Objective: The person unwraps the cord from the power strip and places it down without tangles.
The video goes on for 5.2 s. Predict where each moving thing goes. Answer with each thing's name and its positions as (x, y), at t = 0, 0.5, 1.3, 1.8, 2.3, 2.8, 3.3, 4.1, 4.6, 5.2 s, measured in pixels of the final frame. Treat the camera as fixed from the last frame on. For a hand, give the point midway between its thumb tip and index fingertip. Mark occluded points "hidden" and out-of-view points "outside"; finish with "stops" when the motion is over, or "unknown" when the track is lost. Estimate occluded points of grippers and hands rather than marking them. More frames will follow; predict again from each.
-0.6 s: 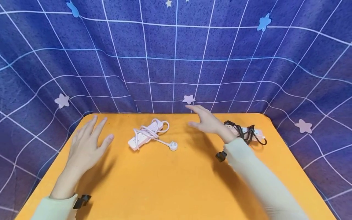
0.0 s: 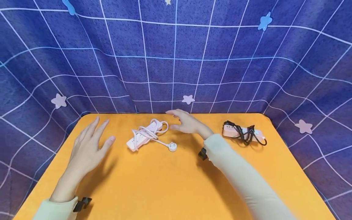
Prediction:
pink power strip with pink cord: (145, 136) (145, 136) (144, 135) (144, 135) (144, 135) (144, 135) (146, 133) (157, 127) (160, 127) (161, 128)
left hand: (107, 128) (113, 132) (117, 137) (118, 138) (122, 140) (122, 141) (126, 146) (150, 145) (159, 142) (163, 140)
right hand: (165, 120) (158, 122) (153, 125) (153, 127) (153, 128) (153, 128) (154, 126) (165, 122) (167, 125) (169, 126)

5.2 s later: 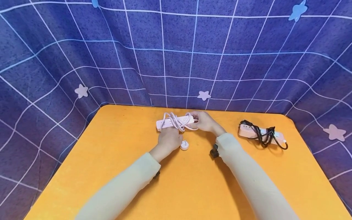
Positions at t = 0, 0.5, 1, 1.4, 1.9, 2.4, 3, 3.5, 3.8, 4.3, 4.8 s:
pink power strip with pink cord: (175, 123) (175, 123) (176, 121) (178, 115) (189, 105) (196, 106) (198, 109) (194, 111) stops
left hand: (177, 135) (176, 137) (170, 140) (169, 136) (174, 128) (174, 128) (172, 128) (169, 126) stops
right hand: (183, 121) (183, 123) (183, 120) (187, 113) (200, 105) (208, 107) (211, 110) (207, 112) stops

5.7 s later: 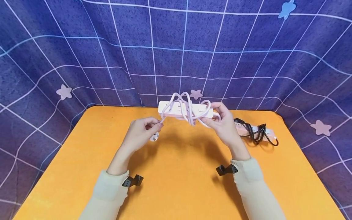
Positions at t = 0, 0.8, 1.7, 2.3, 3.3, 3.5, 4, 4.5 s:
pink power strip with pink cord: (185, 111) (186, 111) (181, 117) (182, 117) (187, 110) stops
left hand: (159, 126) (159, 126) (152, 118) (147, 109) (154, 128) (156, 133) (157, 136) (156, 140)

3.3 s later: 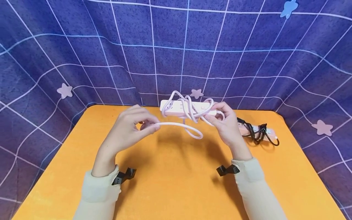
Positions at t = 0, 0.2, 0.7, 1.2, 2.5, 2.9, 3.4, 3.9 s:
left hand: (155, 127) (156, 132) (158, 135) (156, 139) (151, 153) (156, 156) (152, 138) (148, 122)

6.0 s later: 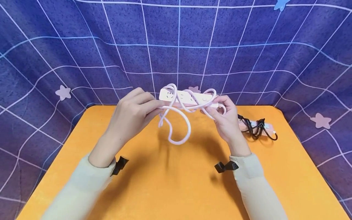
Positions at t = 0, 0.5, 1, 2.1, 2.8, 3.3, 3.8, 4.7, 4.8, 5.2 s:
pink power strip with pink cord: (188, 100) (192, 96) (195, 92) (194, 94) (194, 94) (195, 94) (195, 94) (189, 105) stops
left hand: (161, 106) (161, 122) (156, 146) (139, 157) (164, 142) (180, 139) (174, 136) (144, 109) (140, 105) (127, 94)
right hand: (206, 105) (210, 102) (213, 100) (214, 101) (215, 101) (215, 101) (216, 102) (212, 108) stops

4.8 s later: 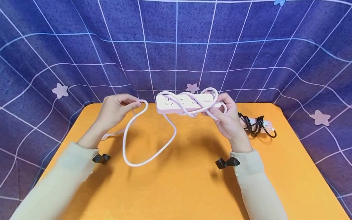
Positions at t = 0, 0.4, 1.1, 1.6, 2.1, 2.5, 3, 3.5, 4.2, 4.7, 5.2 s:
left hand: (137, 103) (124, 92) (105, 73) (86, 80) (91, 103) (99, 125) (105, 145) (115, 156) (140, 129) (158, 123) (160, 122)

